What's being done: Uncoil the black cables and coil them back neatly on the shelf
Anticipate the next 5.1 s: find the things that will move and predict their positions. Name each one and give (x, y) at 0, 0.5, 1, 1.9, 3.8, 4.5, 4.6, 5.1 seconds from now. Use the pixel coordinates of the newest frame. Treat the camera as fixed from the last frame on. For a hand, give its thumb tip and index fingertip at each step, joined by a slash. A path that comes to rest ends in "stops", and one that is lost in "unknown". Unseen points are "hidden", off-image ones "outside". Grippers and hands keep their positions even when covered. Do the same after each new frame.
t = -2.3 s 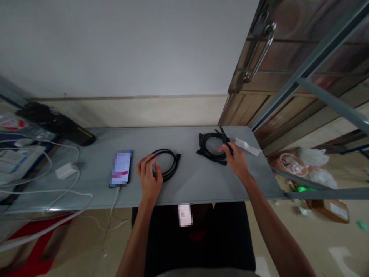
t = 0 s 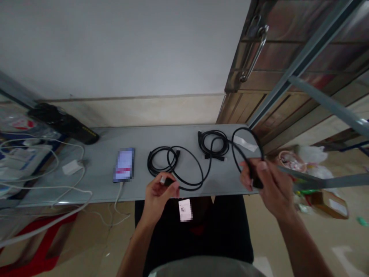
black coiled cable: (211, 158) (199, 164) (197, 169) (166, 155) (164, 159) stops
left hand: (178, 181)/(176, 183) (128, 182)/(136, 178) (150, 172)/(159, 165) (154, 157)/(154, 156) (145, 160)/(143, 157) stops
right hand: (249, 166)/(233, 169) (259, 165)/(247, 165) (229, 173)/(221, 171) (171, 177)/(170, 176) (190, 208)/(189, 202) (191, 209)/(190, 204) (191, 209)/(189, 204) (190, 212)/(189, 204)

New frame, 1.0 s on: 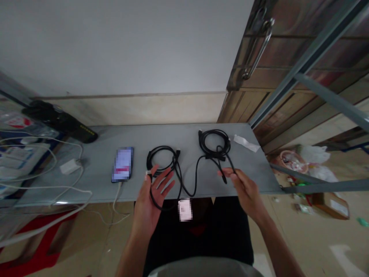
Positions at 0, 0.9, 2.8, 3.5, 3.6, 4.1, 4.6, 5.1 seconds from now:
black coiled cable: (197, 171) (165, 155) (163, 159) (163, 159) (163, 159) (163, 159) (163, 159) (160, 156)
left hand: (148, 174)/(158, 166) (153, 158)/(152, 157) (143, 160)/(142, 157) (143, 160)/(142, 157) (143, 160)/(142, 157) (142, 161)/(141, 158) (175, 176)/(171, 163) (170, 171)/(170, 163)
right hand: (230, 175)/(222, 173) (170, 178)/(169, 176) (190, 208)/(189, 201) (191, 209)/(189, 204) (190, 209)/(189, 203) (190, 212)/(189, 204) (205, 206)/(202, 206) (204, 157)/(207, 151)

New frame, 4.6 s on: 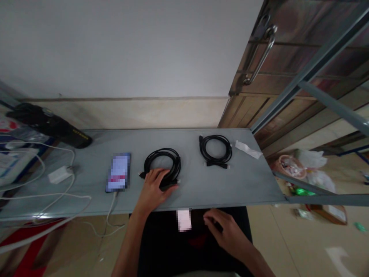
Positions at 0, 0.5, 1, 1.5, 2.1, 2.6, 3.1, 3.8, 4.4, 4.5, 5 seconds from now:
black coiled cable: (216, 150) (217, 149) (222, 145) (277, 137) (191, 192) (197, 181) (215, 202) (209, 186) (178, 188) (177, 189) (175, 183)
left hand: (175, 185)/(171, 171) (170, 179)/(170, 171) (169, 179)/(168, 169) (171, 187)/(168, 178) (202, 211)/(203, 200) (152, 200)/(161, 194) (132, 198)/(146, 183) (147, 195)/(165, 187) (170, 175)/(183, 168) (172, 173)/(184, 164) (160, 166)/(172, 166)
right hand: (207, 218)/(204, 219) (206, 164)/(209, 158) (213, 150)/(217, 149) (314, 157)/(281, 159) (207, 202)/(196, 193) (259, 181)/(243, 177) (317, 190)/(296, 185) (295, 199)/(272, 189) (189, 210)/(186, 199) (186, 214)/(187, 195) (179, 207)/(180, 200)

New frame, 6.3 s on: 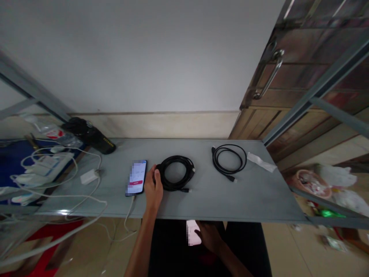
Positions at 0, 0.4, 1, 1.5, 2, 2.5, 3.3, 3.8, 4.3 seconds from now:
thin black coiled cable: (229, 160) (229, 160) (229, 160) (230, 168) (234, 181) (243, 195) (246, 196) (241, 201) (214, 191)
left hand: (157, 171)/(157, 165) (155, 175)/(156, 170) (169, 189)/(170, 184) (170, 190)/(169, 186) (179, 198)/(181, 195) (212, 208)/(216, 199) (183, 212)/(181, 203) (211, 210)/(203, 190) (209, 188)/(215, 189)
right hand: (198, 232)/(194, 219) (207, 234)/(205, 222) (227, 201)/(222, 196) (220, 176)/(219, 175) (221, 189)/(223, 186) (262, 205)/(249, 195) (338, 217)/(312, 207) (276, 211)/(259, 202) (207, 214)/(201, 200)

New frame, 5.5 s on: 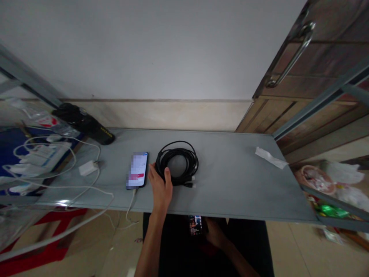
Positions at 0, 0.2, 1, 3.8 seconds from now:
black coiled cable: (177, 167) (178, 168) (209, 168) (209, 168)
thin black coiled cable: (178, 159) (179, 160) (211, 162) (211, 162)
left hand: (167, 169)/(152, 162) (168, 170)/(152, 162) (187, 177)/(185, 165) unknown
right hand: (204, 232)/(198, 216) (204, 231)/(198, 215) (201, 215)/(200, 206) unknown

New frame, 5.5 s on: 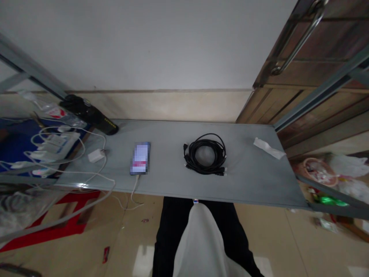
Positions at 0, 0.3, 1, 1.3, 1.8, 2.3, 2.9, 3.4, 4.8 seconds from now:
black coiled cable: (205, 157) (205, 157) (213, 155) (227, 152) stops
thin black coiled cable: (207, 151) (207, 151) (217, 149) (232, 147) (236, 146) (269, 135) (246, 170) (264, 173) (244, 173)

